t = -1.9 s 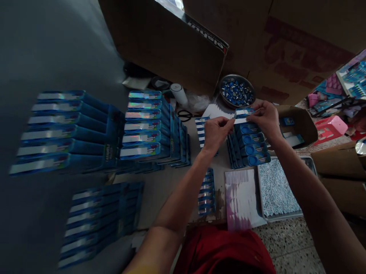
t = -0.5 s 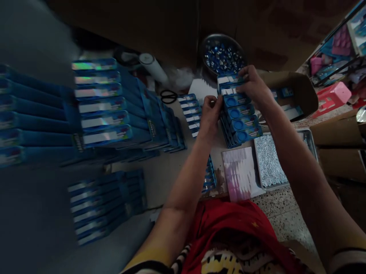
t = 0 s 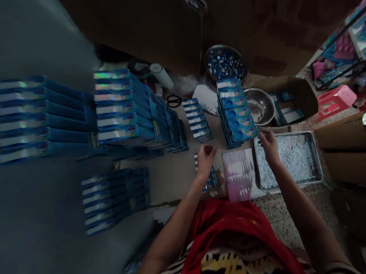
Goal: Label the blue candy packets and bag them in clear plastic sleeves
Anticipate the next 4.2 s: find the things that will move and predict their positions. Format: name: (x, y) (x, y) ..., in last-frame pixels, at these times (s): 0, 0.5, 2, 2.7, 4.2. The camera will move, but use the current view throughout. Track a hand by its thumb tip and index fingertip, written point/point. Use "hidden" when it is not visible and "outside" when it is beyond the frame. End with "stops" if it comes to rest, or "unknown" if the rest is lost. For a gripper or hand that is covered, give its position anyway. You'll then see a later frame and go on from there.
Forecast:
left hand: (215, 148)/(211, 147) (231, 156)/(228, 152) (239, 154)/(241, 156) (239, 152)/(241, 154) (228, 100)/(222, 102)
right hand: (260, 132)/(261, 131) (243, 190)/(242, 187) (246, 157)/(242, 150) (248, 163)/(248, 164) (239, 99)/(242, 104)

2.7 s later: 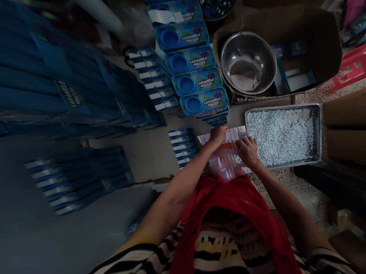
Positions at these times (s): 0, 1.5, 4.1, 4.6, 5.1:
holographic label sheet: (226, 154) (201, 171) hidden (227, 152) (227, 152)
left hand: (228, 130)/(230, 132) (158, 21)/(153, 31) unknown
right hand: (237, 143)/(236, 144) (189, 21)/(201, 41) unknown

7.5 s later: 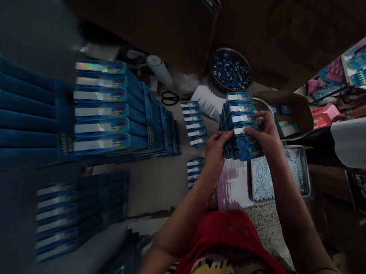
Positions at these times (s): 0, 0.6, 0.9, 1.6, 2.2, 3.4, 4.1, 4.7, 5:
holographic label strip: hidden hidden hidden hidden hidden (271, 174) (275, 176) (242, 142) (242, 142)
holographic label strip: hidden hidden hidden hidden hidden hidden (284, 193) (268, 174) (259, 163)
left hand: (233, 132)/(229, 136) (217, 149)/(210, 150) (235, 176)/(238, 173) (241, 163)/(242, 164) (241, 162)/(243, 162) (253, 164)/(256, 168) (273, 178)/(266, 177) (239, 140)/(231, 144) (238, 141)/(231, 144)

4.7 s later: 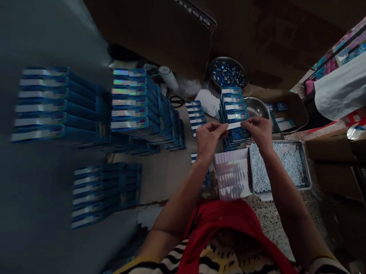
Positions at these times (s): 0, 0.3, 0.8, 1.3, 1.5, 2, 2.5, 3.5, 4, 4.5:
holographic label strip: (257, 153) (251, 144) (252, 146) (256, 145) (257, 145) (247, 140) (246, 143) (238, 137) (238, 139) (242, 137)
left hand: (230, 122)/(224, 127) (229, 122)/(224, 127) (228, 124)/(225, 129) (230, 126)/(223, 131) (221, 130)/(214, 132) (243, 145)/(236, 146) (244, 146)/(237, 146) (233, 135)/(225, 138) (234, 135)/(228, 140) (226, 114)/(221, 107)
right hand: (242, 122)/(243, 124) (242, 123)/(242, 126) (241, 125)/(244, 126) (242, 121)/(250, 125) (248, 111)/(256, 121) (259, 117)/(259, 126) (258, 126)/(259, 132) (246, 133)/(255, 126) (244, 133)/(254, 126) (245, 108)/(240, 98)

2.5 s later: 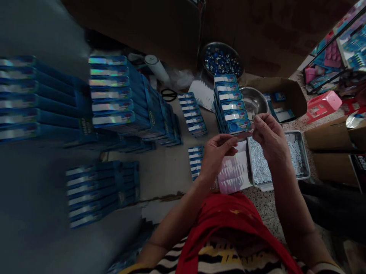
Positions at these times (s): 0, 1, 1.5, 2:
holographic label strip: (244, 135) (235, 129) (235, 132) (240, 130)
left hand: (240, 138)/(233, 139) (228, 126)/(221, 131) (230, 127)/(224, 132) (220, 104)/(214, 97)
right hand: (254, 115)/(256, 122) (242, 125)/(252, 116) (240, 124)/(251, 116) (240, 97)/(235, 87)

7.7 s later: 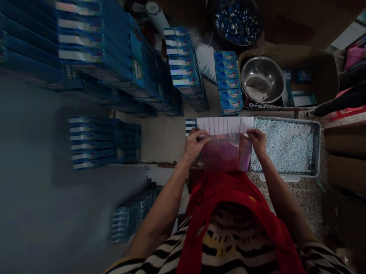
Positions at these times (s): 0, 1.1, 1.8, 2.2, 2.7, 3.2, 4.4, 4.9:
holographic label sheet: (225, 145) (229, 148) (229, 148) (234, 152) (246, 153) (246, 154) hidden hidden
holographic label strip: hidden hidden hidden hidden hidden hidden (267, 141) (272, 125)
left hand: (210, 138)/(206, 131) (220, 136)/(219, 137) (222, 135)/(222, 135) (221, 132)/(215, 132) (229, 136)/(229, 138) (233, 133)/(231, 138) unknown
right hand: (248, 133)/(248, 133) (249, 139)/(248, 139) (244, 135)/(244, 136) (252, 138)/(255, 139) (260, 132)/(260, 129) (233, 140)/(229, 134) (272, 147)/(276, 152) (278, 133)/(284, 136)

